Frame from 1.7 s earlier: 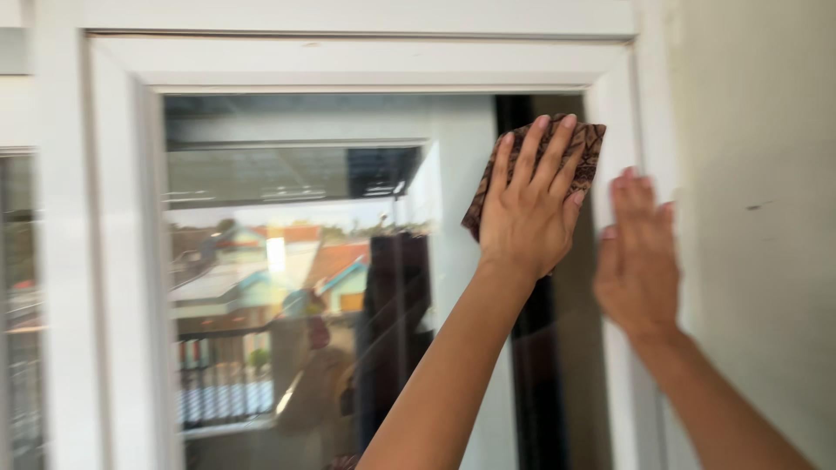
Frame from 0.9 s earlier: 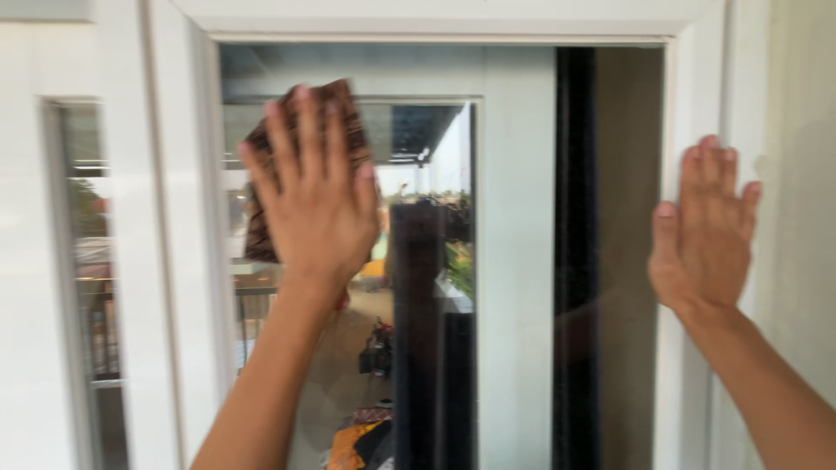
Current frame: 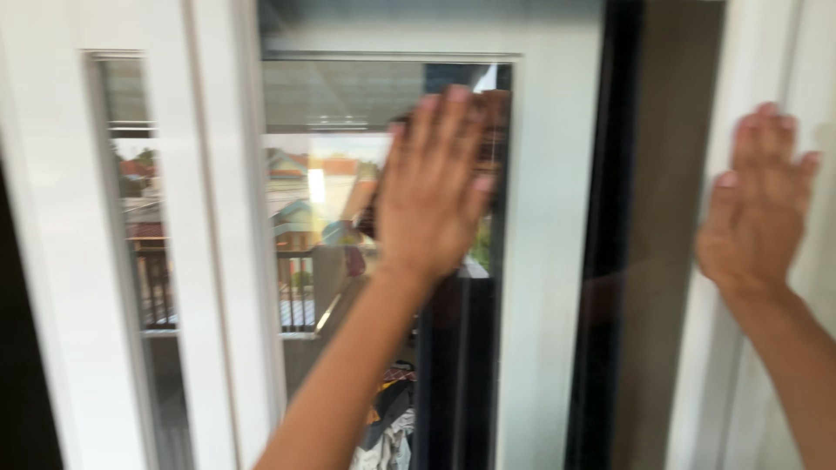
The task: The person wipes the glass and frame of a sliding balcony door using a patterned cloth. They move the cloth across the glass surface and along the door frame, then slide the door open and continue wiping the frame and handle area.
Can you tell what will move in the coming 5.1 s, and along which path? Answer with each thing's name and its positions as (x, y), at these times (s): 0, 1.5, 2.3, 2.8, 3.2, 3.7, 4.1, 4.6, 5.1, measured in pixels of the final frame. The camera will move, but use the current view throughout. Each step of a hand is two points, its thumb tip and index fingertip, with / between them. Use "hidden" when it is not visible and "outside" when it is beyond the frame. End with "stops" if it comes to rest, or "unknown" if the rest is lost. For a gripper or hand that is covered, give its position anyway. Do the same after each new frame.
brown patterned cloth: (434, 167) (491, 157) (457, 120) (651, 164) (424, 199) (323, 187) (496, 138) (618, 201) (293, 226)
left hand: (491, 175)/(471, 111) (545, 170)/(533, 100) (516, 115)/(481, 46) (710, 183)/(712, 109) (480, 206)/(466, 140) (376, 178)/(328, 121) (555, 130)/(511, 65) (669, 221)/(661, 149) (332, 215)/(311, 163)
right hand: (731, 174)/(747, 118) (748, 180)/(759, 124) (721, 176)/(745, 119) (752, 177)/(751, 121) (752, 186)/(756, 132) (738, 187)/(752, 130) (737, 187)/(743, 128) (761, 188)/(756, 133) (753, 195)/(757, 146)

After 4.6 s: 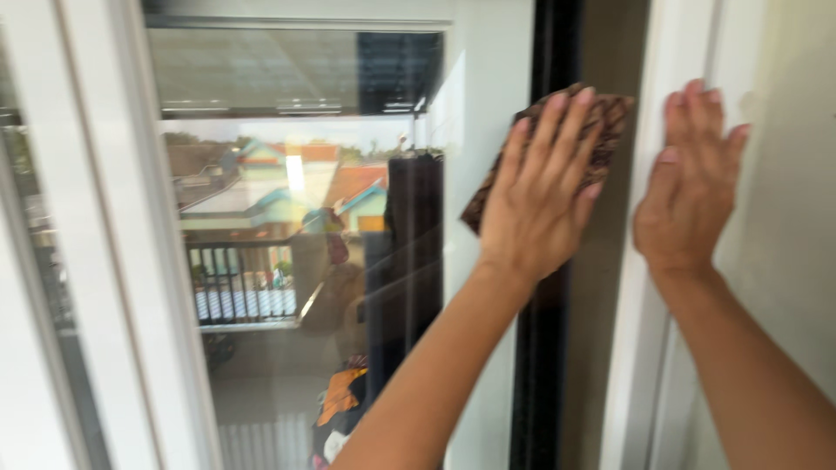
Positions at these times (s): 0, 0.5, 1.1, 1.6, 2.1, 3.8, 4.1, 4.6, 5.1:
brown patterned cloth: (549, 164) (231, 195) (395, 139) (555, 190) (217, 173) (228, 201) (283, 156) (586, 176) (320, 203)
left hand: (594, 183)/(586, 112) (270, 183)/(246, 130) (468, 138)/(413, 63) (605, 192)/(599, 119) (289, 156)/(252, 88) (284, 190)/(253, 126) (351, 135)/(305, 65) (653, 174)/(657, 94) (383, 191)/(359, 121)
right hand: (675, 149)/(674, 96) (672, 156)/(678, 109) (655, 160)/(663, 105) (668, 160)/(664, 110) unknown

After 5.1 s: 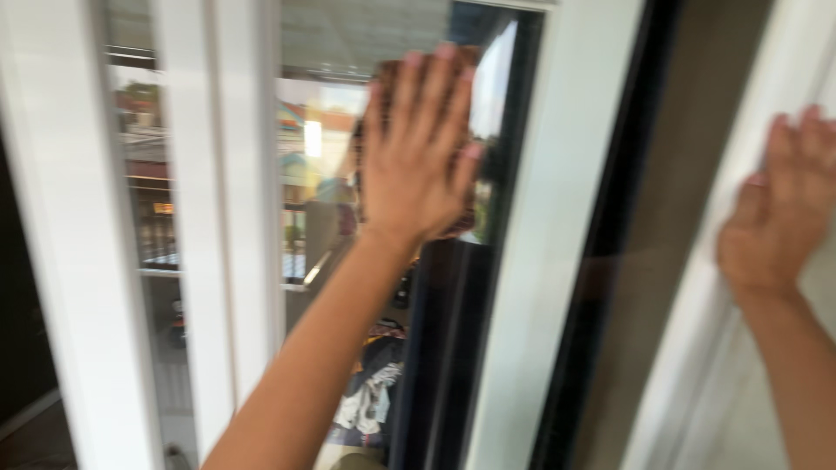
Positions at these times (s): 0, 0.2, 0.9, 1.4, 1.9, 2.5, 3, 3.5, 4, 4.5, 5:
brown patterned cloth: (415, 144) (339, 106) (621, 22) (636, 161) (583, 201) (396, 138) (592, 121) (513, 197) (377, 141) (417, 201) (427, 140)
left hand: (478, 139)/(467, 65) (390, 100)/(359, 23) outside (709, 169)/(733, 93) (543, 190)/(599, 105) (261, 101)/(248, 28) (269, 108)/(246, 36) (109, 101)/(78, 19) outside outside (4, 129)/outside
right hand: (767, 163)/(789, 115) (775, 170)/(801, 118) (758, 159)/(779, 97) (764, 166)/(784, 103) (582, 184)/(616, 133) (367, 141)/(384, 74) (554, 88)/(620, 35) (475, 183)/(499, 125) (343, 145)/(343, 86) (379, 194)/(385, 141) (396, 148)/(403, 89)

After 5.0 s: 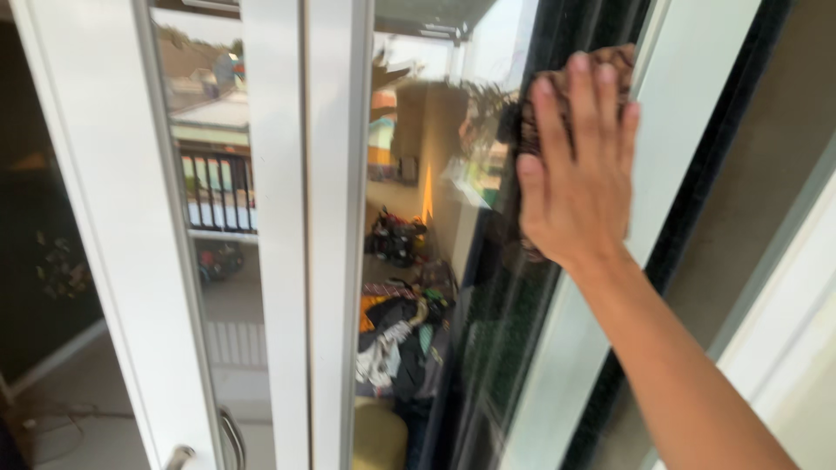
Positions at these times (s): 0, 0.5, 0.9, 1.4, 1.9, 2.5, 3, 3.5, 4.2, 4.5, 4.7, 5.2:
brown patterned cloth: (577, 151) (556, 143) (663, 171) (450, 166) (654, 123) (565, 149) (799, 182) (425, 139) (693, 195) (798, 193) (743, 165) (419, 94)
left hand: (180, 162)/(130, 33) (388, 153)/(383, 61) (386, 146)/(370, 65) (367, 144)/(352, 65) (362, 152)/(349, 78) (351, 150)/(343, 72) (355, 153)/(342, 76) (354, 159)/(347, 86) (353, 162)/(339, 86) (354, 159)/(339, 85) (356, 162)/(335, 86) (351, 163)/(342, 91)
right hand: (537, 159)/(551, 92) (505, 134)/(536, 70) (600, 151)/(653, 83) (422, 179)/(421, 115) (635, 75)/(704, 31) (528, 144)/(544, 74) (779, 142)/outside (388, 124)/(411, 58) (647, 188)/(668, 125) (774, 167)/(834, 118) (705, 124)/(782, 74) (371, 89)/(381, 9)

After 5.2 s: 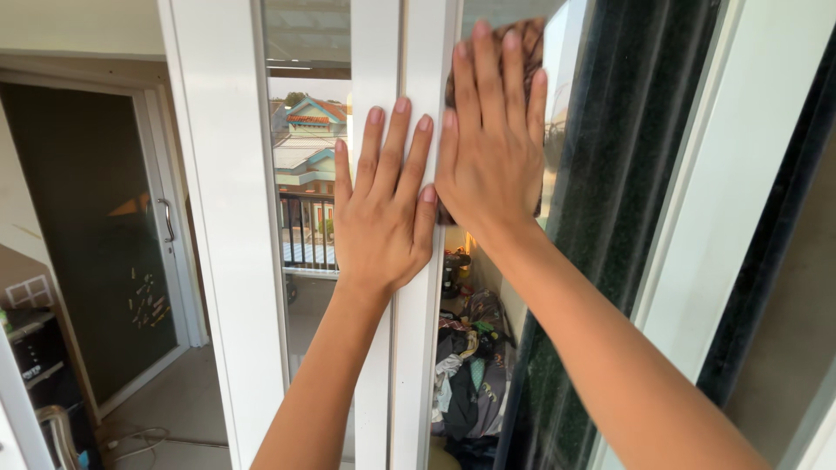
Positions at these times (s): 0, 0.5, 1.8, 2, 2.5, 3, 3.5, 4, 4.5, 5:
brown patterned cloth: (494, 120) (720, 169) (463, 168) (579, 183) outside outside (572, 74) outside (474, 112) (707, 142)
left hand: (428, 186)/(424, 120) (411, 189)/(405, 119) (406, 181)/(383, 107) (399, 180)/(382, 105) (446, 108)/(410, 22) (450, 72)/outside (447, 82)/outside (434, 112)/(398, 29) (407, 174)/(391, 101) (400, 178)/(384, 104)
right hand: (448, 117)/(462, 43) (667, 168)/(687, 98) (421, 181)/(428, 107) (540, 186)/(565, 113) outside outside (540, 63)/outside outside (424, 109)/(460, 28) (653, 126)/(680, 53)

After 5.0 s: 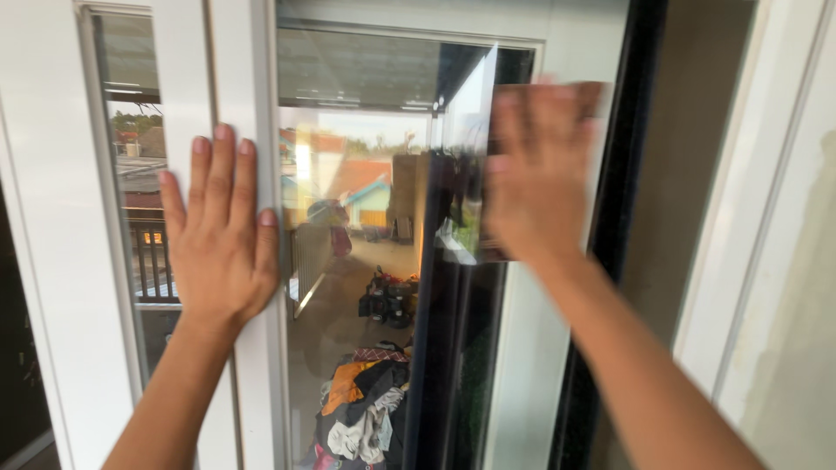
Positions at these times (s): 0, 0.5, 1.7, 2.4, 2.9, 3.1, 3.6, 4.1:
brown patterned cloth: (541, 170) (662, 157) (545, 69) (444, 230) (554, 74) (404, 71) (478, 262) (685, 109)
left hand: (265, 209)/(242, 139) (272, 205)/(241, 136) (288, 210)/(248, 135) (273, 212)/(234, 137) (285, 207)/(244, 131) (289, 207)/(247, 130) (275, 211)/(227, 138) (407, 229)/(375, 151)
right hand: (497, 157)/(510, 96) (631, 121)/(689, 79) (493, 44)/outside (409, 243)/(403, 183) (503, 56)/outside (346, 65)/outside (439, 263)/(454, 202) (640, 55)/(709, 9)

